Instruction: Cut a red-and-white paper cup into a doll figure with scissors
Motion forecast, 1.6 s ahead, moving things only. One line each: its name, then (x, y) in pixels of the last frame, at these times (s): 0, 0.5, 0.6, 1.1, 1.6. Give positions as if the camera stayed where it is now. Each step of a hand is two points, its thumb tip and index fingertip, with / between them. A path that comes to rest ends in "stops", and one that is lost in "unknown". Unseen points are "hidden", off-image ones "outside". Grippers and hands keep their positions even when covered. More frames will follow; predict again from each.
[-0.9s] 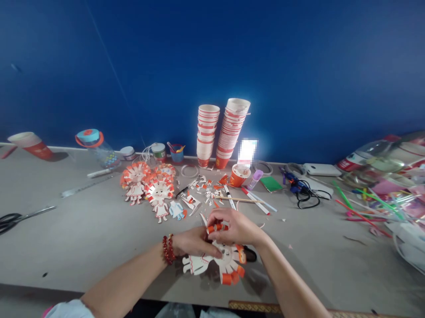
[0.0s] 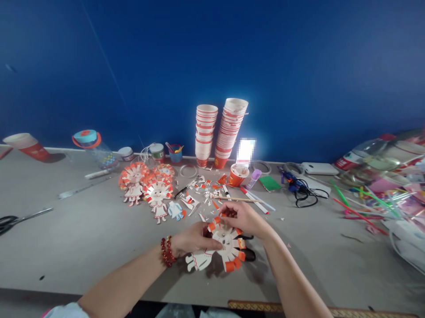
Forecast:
red-and-white paper cup doll: (218, 248) (217, 238) (216, 237) (216, 234) (208, 218)
left hand: (225, 247)/(225, 240) (221, 234)/(217, 235) (222, 232)/(217, 233) (222, 230)/(220, 228) (213, 214)/(212, 212)
right hand: (220, 218)/(220, 217) (222, 206)/(222, 211) (223, 206)/(219, 208) (219, 212)/(218, 203) (218, 211)/(220, 197)

